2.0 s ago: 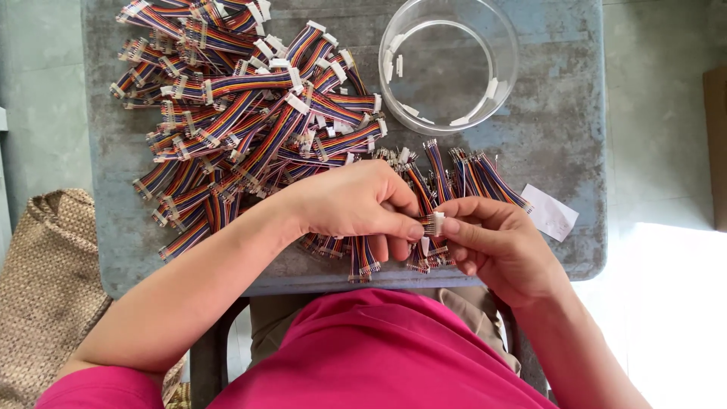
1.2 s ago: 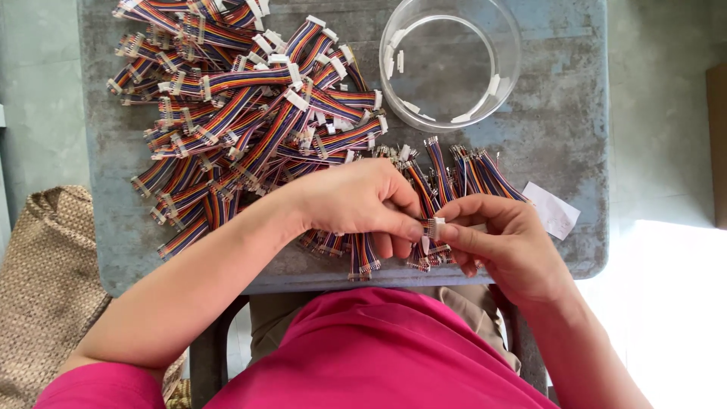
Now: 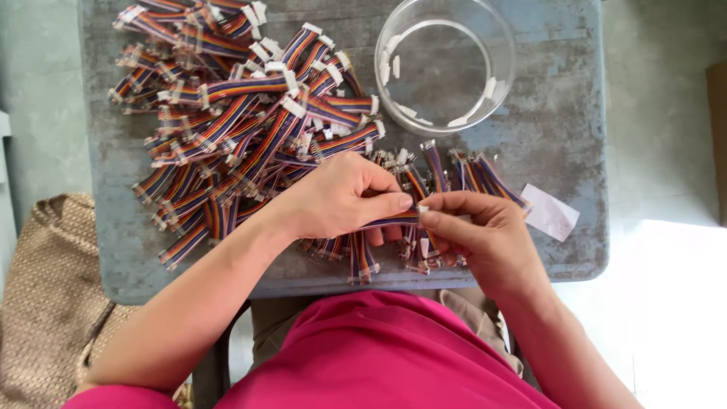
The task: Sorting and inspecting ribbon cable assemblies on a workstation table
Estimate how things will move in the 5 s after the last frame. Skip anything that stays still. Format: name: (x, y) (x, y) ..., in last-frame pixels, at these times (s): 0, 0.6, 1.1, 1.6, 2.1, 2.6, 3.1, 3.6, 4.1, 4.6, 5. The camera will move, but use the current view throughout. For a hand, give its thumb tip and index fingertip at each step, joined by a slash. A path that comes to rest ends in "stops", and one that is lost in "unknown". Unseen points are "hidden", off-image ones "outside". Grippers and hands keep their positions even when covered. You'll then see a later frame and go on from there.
rainbow ribbon cable: (389, 219) (402, 217) (331, 128) (261, 104) stops
rainbow ribbon cable: hidden hidden hidden (514, 192) (448, 187) (418, 241) (400, 214) (410, 226) (416, 230) stops
left hand: (406, 204)/(405, 227) (403, 212)/(393, 232) (339, 161)/(357, 165) (433, 209)/(433, 210) (462, 203)/(477, 205) (451, 219)/(455, 234) (419, 219)/(432, 224) (426, 236)/(441, 236) (428, 241)/(427, 249) (424, 234)/(427, 246) (419, 237)/(423, 247)
right hand: (425, 220)/(426, 210) (416, 224)/(419, 213) (512, 181)/(508, 175) (531, 209)/(538, 220) (444, 227)/(444, 239) (449, 190)/(436, 196) (465, 184)/(451, 185) (439, 229)/(433, 195) (451, 232)/(445, 215) (448, 229)/(444, 214) (442, 232)/(446, 214)

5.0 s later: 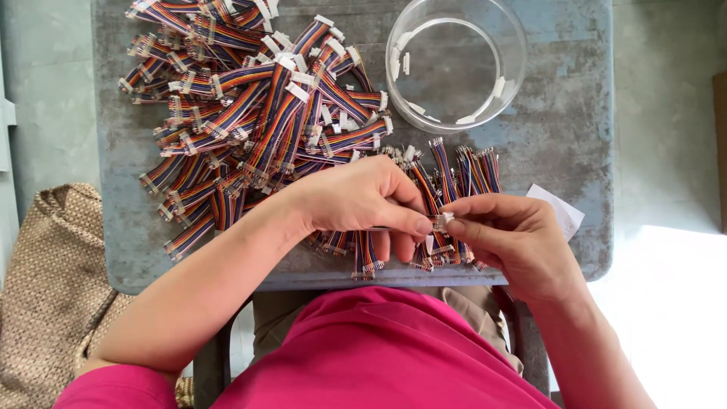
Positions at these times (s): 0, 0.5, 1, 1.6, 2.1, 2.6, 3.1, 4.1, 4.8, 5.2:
rainbow ribbon cable: (423, 224) (423, 224) (423, 223) (422, 216) (421, 205) (411, 203) (408, 201) (305, 117) stops
rainbow ribbon cable: hidden hidden hidden hidden hidden hidden hidden (453, 182) (424, 229) (408, 230)
left hand: (427, 232)/(429, 242) (428, 232)/(436, 238) (426, 232)/(435, 235) (426, 225)/(437, 230) (439, 218)/(441, 235) (426, 214)/(428, 233) (413, 206)/(407, 212) (462, 207)/(453, 209) (454, 207)/(445, 229) (450, 212)/(449, 222)
right hand: (449, 228)/(452, 211) (452, 229)/(448, 215) (448, 227)/(444, 215) (449, 223)/(446, 212) (443, 212)/(447, 202) (434, 209)/(437, 199) (429, 205)/(431, 201) (454, 233)/(429, 221) (461, 193)/(444, 192) (450, 185)/(435, 190)

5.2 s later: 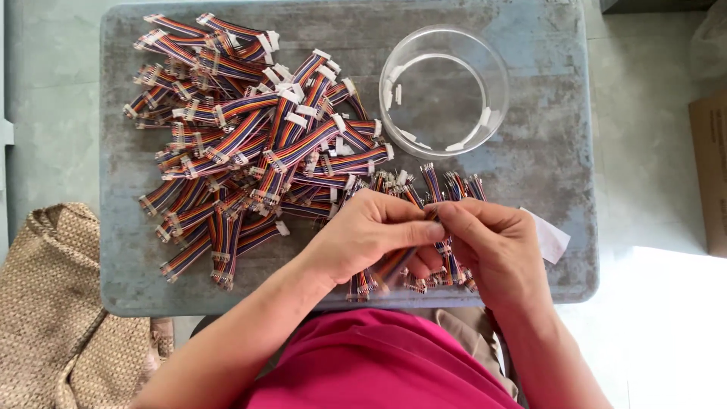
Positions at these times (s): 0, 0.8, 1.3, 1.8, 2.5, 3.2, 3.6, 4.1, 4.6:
rainbow ribbon cable: (403, 252) (396, 248) (396, 250) (392, 242) (378, 239) (391, 249) (389, 257) (389, 255) (392, 250)
left hand: (443, 235)/(442, 245) (434, 227)/(444, 232) (419, 255)/(427, 265) (413, 253)/(421, 256) (396, 247)/(402, 260) (407, 261)/(412, 271) (404, 264)/(405, 276) (404, 260)/(397, 273) (406, 256)/(409, 261)
right hand: (443, 209)/(429, 213) (450, 202)/(423, 212) (436, 225)/(431, 210) (422, 234)/(407, 219) (427, 253)/(408, 224) (421, 255)/(417, 239) (432, 256)/(417, 240) (429, 251)/(415, 237) (428, 251)/(421, 238)

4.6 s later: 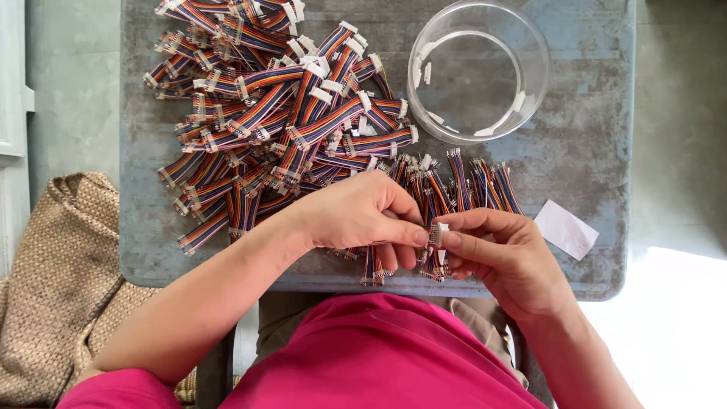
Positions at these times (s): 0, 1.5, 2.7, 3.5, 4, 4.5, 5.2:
rainbow ribbon cable: (411, 236) (418, 215) (413, 227) (409, 213) (415, 207) (426, 193) (430, 194)
left hand: (426, 242)/(429, 248) (426, 224)/(434, 235) (418, 215)/(424, 225) (418, 222)/(414, 241) (415, 196)/(415, 206) (421, 194)/(415, 194) (430, 196)/(431, 192)
right hand: (448, 239)/(441, 226) (438, 228)/(441, 219) (433, 228)/(429, 220) (428, 220)/(429, 211) (440, 211)/(440, 202) (451, 209)/(452, 195) (447, 206)/(443, 195)

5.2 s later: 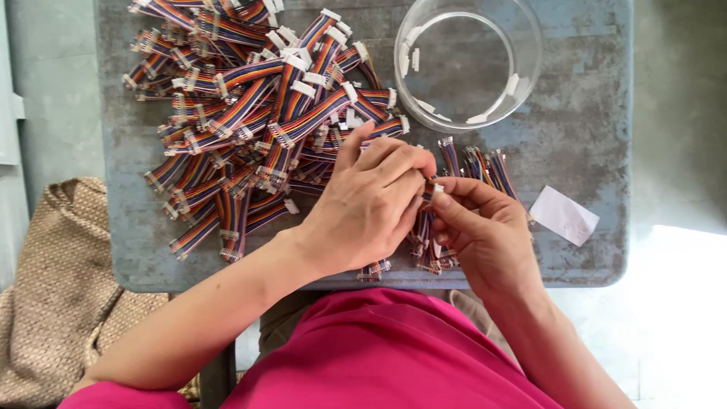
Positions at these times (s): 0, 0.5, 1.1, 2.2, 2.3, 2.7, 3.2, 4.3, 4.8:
rainbow ribbon cable: (418, 189) (417, 189) (418, 193) (291, 122) stops
rainbow ribbon cable: hidden hidden hidden (473, 189) (464, 185) (434, 245) (408, 223) (414, 246) (407, 244)
left hand: (419, 191)/(420, 186) (415, 188)/(407, 189) (412, 194)/(417, 194) (489, 223)/(505, 212) (483, 215)/(501, 199) (465, 223)/(481, 230) (438, 202)/(447, 211) (435, 255)/(434, 266) (435, 248)/(432, 258)
right hand: (439, 199)/(435, 187) (438, 200)/(437, 187) (435, 202)/(433, 193) (482, 226)/(470, 236) (469, 220)/(471, 250) (481, 202)/(457, 199) (482, 203)/(461, 173) (460, 230)/(449, 220) (459, 238)/(451, 219)

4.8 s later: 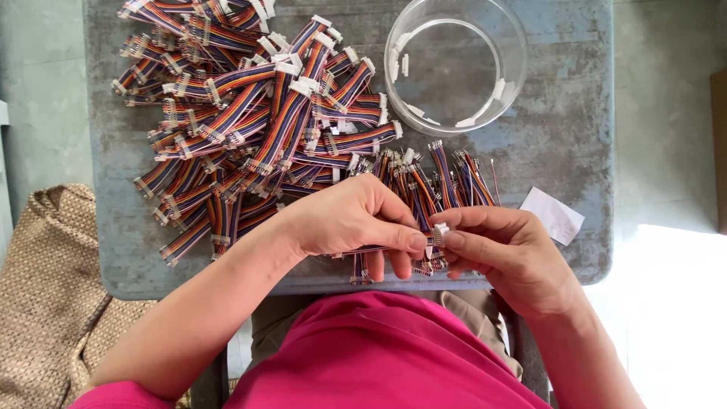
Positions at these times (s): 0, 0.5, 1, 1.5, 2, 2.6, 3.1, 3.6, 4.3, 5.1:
rainbow ribbon cable: (400, 244) (403, 240) (411, 225) (407, 220) (408, 219) (405, 213) (404, 213) (404, 209) (322, 95) (248, 47)
clear round plastic container: (454, 64) (454, 64) (454, 64) (454, 64) (454, 64) (454, 64) (454, 64) (454, 64) (454, 64) (562, 7)
left hand: (427, 248)/(424, 258) (424, 244)/(421, 257) (421, 230)/(427, 243) (415, 229)/(421, 241) (410, 225)/(415, 241) (417, 220)/(406, 236) (413, 209)/(413, 222) (407, 214)/(404, 214) (334, 131)/(363, 119) (502, 84)/(475, 28)
right hand: (450, 238)/(443, 220) (453, 236)/(441, 216) (439, 230)/(440, 214) (428, 233)/(431, 219) (436, 222)/(433, 211) (431, 221)/(430, 210) (425, 224)/(426, 212) (424, 220)/(424, 210) (453, 183)/(461, 140) (612, 100)/(584, 77)

